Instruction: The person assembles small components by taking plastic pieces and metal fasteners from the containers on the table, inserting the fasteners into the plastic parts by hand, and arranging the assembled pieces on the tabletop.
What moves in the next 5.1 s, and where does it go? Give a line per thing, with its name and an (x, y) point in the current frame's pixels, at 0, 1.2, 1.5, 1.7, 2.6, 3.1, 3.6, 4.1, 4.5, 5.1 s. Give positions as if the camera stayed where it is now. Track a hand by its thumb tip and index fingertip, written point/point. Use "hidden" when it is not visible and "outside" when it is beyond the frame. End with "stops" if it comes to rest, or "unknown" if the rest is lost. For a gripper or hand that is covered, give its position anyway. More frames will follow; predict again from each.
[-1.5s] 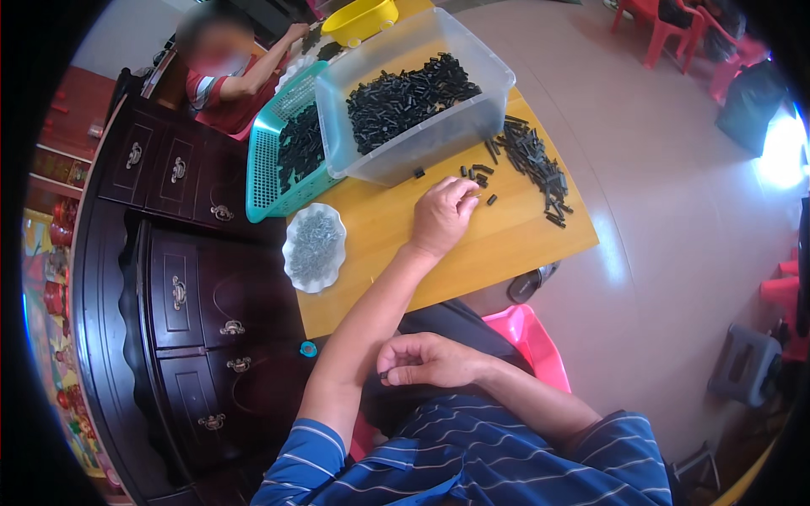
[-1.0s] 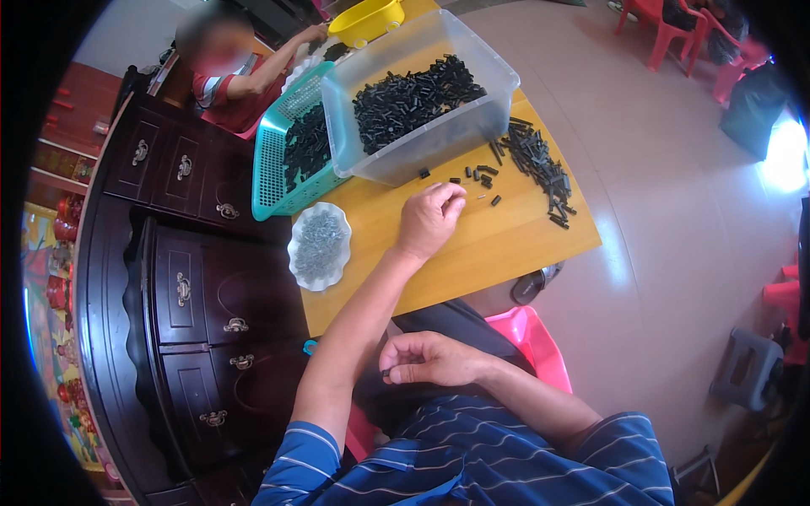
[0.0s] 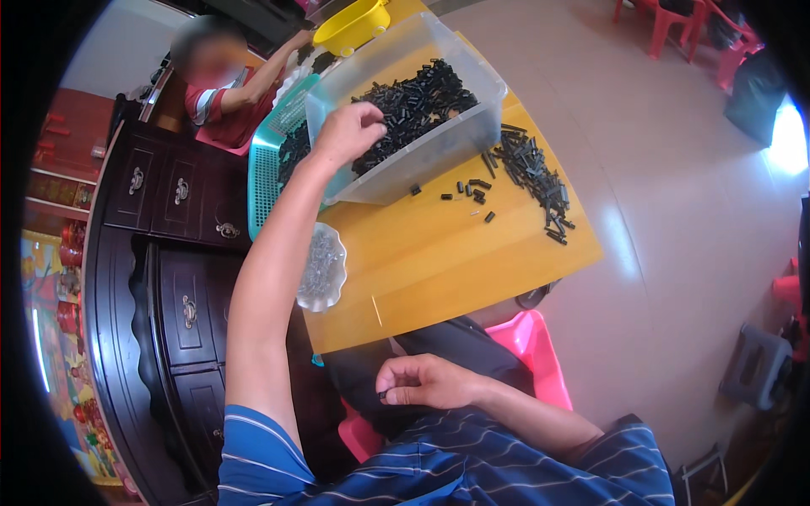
small black plastic piece: (382, 396) (387, 389) (386, 384) (387, 380) (391, 380) (391, 378) hidden hidden hidden (391, 378)
handful of black plastic pieces: hidden hidden (379, 97) (352, 96) (435, 223) (429, 232) (418, 232) stops
left hand: (383, 129)/(380, 117) (406, 123)/(392, 124) (385, 100)/(375, 105) (375, 88)/(368, 94) (442, 224)/(434, 211) (447, 239)/(433, 214) (418, 259)/(396, 226) (371, 252)/(368, 232) (375, 247)/(374, 233) (384, 230)/(385, 226)
right hand: (387, 399)/(384, 395) (390, 392)/(389, 387) (390, 387)/(386, 383) (392, 384)/(387, 379) stops

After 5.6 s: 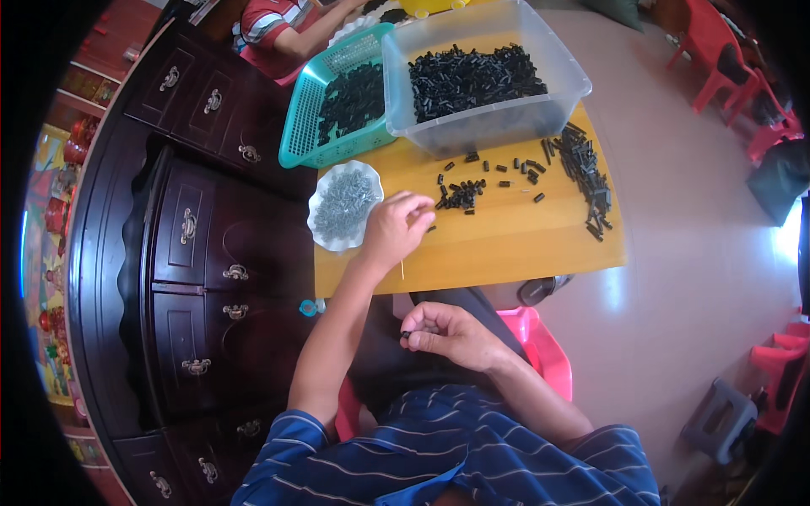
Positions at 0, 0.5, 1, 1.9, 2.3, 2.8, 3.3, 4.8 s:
small black plastic piece: (405, 335) (408, 329) (414, 317) (410, 317) (412, 316) (425, 302) (425, 305) (406, 329)
small black plastic insert: (432, 228) hidden hidden (437, 187) (428, 185) (410, 238) (409, 308) (396, 334)
left hand: (431, 213)/(429, 203) (427, 232)/(422, 229) (415, 183)/(411, 180) (431, 185)/(431, 184) (425, 185)/(423, 184) (403, 239)/(405, 234) (407, 305)/(407, 300) (390, 333)/(392, 329)
right hand: (410, 339)/(404, 334) (412, 334)/(407, 330) (420, 320)/(413, 314) (415, 321)/(409, 318) (417, 318)/(410, 313) (431, 306)/(423, 299) (430, 307)/(426, 301) (416, 330)/(413, 320)

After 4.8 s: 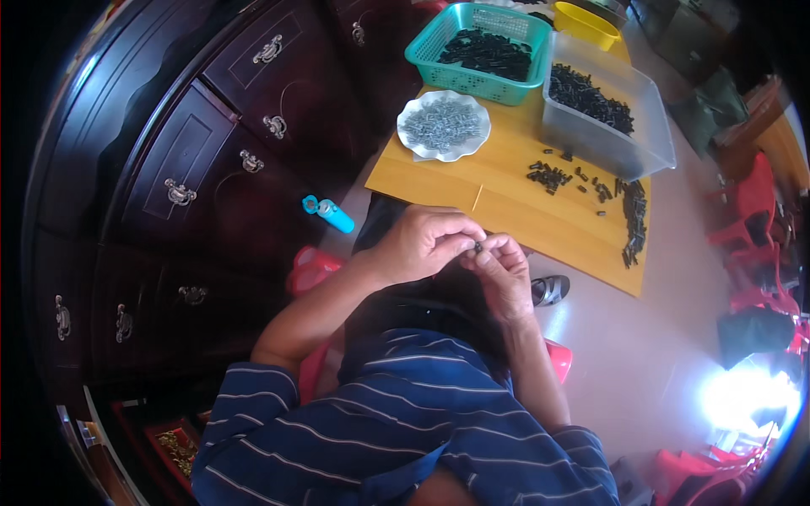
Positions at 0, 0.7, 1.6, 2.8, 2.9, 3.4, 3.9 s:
small black plastic piece: (478, 247) (468, 250) (476, 241) (481, 237) (482, 235) (486, 236) (521, 215)
small black plastic insert: (477, 244) hidden (476, 237) (482, 234) (482, 233) (485, 235) (523, 213)
left hand: (468, 241)/(476, 237) (463, 246)/(470, 244) (474, 235)/(480, 234) (477, 251)/(498, 225) (480, 248)/(494, 223) (485, 241)/(495, 223) (476, 260)/(478, 247)
right hand: (480, 254)/(481, 245) (472, 252)/(461, 251) (481, 247)/(473, 239) (491, 239)/(481, 234) (495, 237)/(483, 232) (499, 240)/(485, 233) (524, 219)/(520, 216)

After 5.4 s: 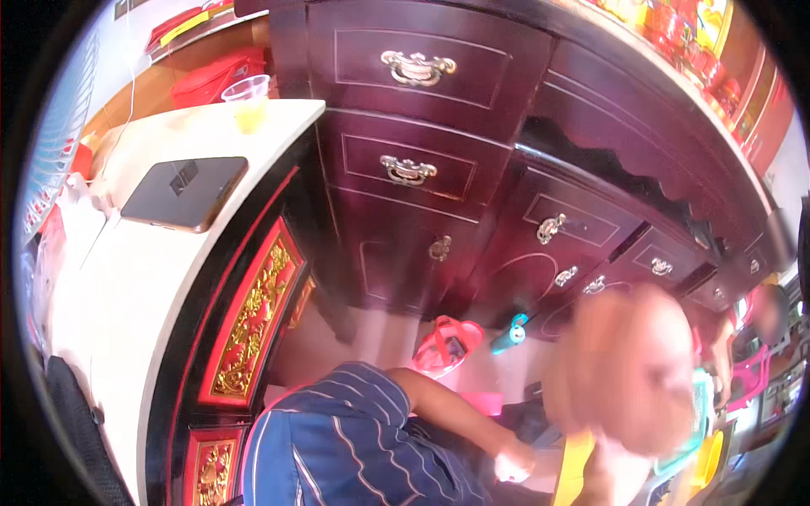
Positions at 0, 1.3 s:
left hand: (513, 478)/(515, 473) (617, 459)/(636, 460)

